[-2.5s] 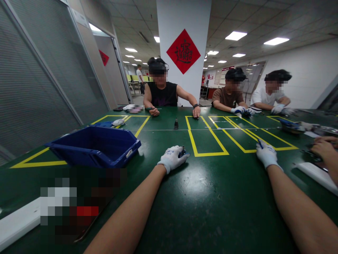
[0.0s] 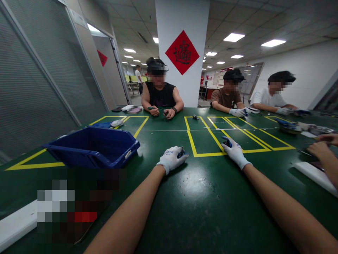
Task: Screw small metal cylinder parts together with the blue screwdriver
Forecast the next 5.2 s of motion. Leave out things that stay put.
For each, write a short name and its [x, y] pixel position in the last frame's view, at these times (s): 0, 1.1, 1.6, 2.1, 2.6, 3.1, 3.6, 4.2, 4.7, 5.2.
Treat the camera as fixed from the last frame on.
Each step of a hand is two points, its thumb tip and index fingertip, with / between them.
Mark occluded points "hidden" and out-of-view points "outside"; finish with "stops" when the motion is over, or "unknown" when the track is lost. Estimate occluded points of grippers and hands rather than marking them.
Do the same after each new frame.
small black cylinder cap: [228, 143] [234, 144] [205, 146] [192, 147] [190, 149] [190, 150] [191, 149] [193, 147] [185, 151] [185, 151]
left hand: [188, 155]/[183, 155] [188, 155]/[183, 154] [186, 153]/[184, 149] [171, 141]/[168, 135] [179, 139]/[180, 134] [183, 142]/[183, 136] [187, 146]/[186, 137] [189, 163]/[185, 146] [179, 154]/[182, 149] [177, 153]/[181, 146]
right hand: [223, 144]/[224, 137] [229, 144]/[235, 141] [204, 149]/[205, 137] [190, 151]/[191, 142] [189, 155]/[188, 145] [188, 155]/[187, 146] [190, 153]/[189, 145] [191, 151]/[193, 143] [186, 158]/[184, 146] [186, 158]/[185, 148]

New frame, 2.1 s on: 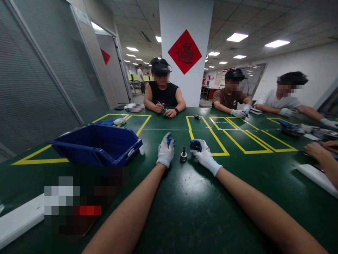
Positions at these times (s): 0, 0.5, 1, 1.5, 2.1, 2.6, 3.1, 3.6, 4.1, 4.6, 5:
small black cylinder cap: [194, 146] [192, 148] [192, 150] [194, 148] [195, 147] [187, 150] [187, 150] [188, 150] [188, 151] [192, 151] [191, 151]
left hand: [173, 140]/[170, 133] [182, 138]/[182, 133] [186, 141]/[186, 136] [190, 146]/[188, 136] [191, 162]/[187, 146] [181, 153]/[184, 148] [179, 152]/[183, 145] [181, 152]/[185, 143] [185, 156]/[188, 144] [190, 159]/[190, 140] [193, 161]/[189, 143]
right hand: [192, 150]/[193, 142] [191, 154]/[190, 144] [190, 154]/[189, 146] [192, 152]/[191, 144] [193, 150]/[195, 143] [188, 157]/[186, 145] [188, 157]/[187, 147] [190, 156]/[188, 145] [189, 158]/[186, 148] [191, 152]/[193, 152] [191, 156]/[189, 151]

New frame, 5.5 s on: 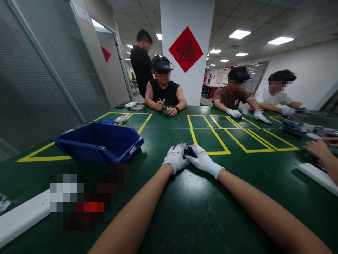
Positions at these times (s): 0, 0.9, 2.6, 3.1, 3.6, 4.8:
metal cylinder base with shaft: [187, 152] [179, 126] stops
small black cylinder cap: [189, 150] [178, 121] hidden [179, 117] [176, 121] [178, 122]
left hand: [190, 160]/[186, 144] [183, 136]/[176, 131] [183, 135]/[178, 132] [182, 135]/[178, 131] [182, 135]/[177, 131] [202, 167]/[209, 150]
right hand: [187, 157]/[187, 150] [179, 127]/[181, 123] [185, 110]/[184, 111] [178, 117]/[179, 116] [175, 125]/[178, 123] [201, 153]/[195, 147]

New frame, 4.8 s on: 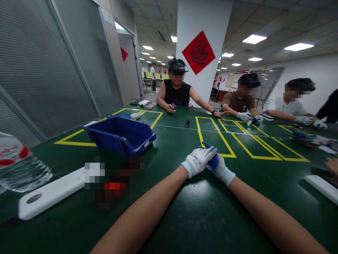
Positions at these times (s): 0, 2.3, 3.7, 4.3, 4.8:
metal cylinder base with shaft: hidden hidden [245, 154] [236, 150] [195, 144]
small black cylinder cap: hidden hidden [247, 150] [237, 147] [198, 141]
right hand: [209, 152]/[204, 146] [192, 160]/[193, 150] [203, 153]/[204, 145] [230, 147]/[234, 147] [195, 143]/[195, 142]

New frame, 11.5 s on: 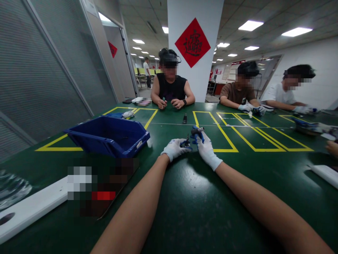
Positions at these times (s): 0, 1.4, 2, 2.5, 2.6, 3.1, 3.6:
small black cylinder cap: [195, 132] hidden [280, 142] [279, 145] stops

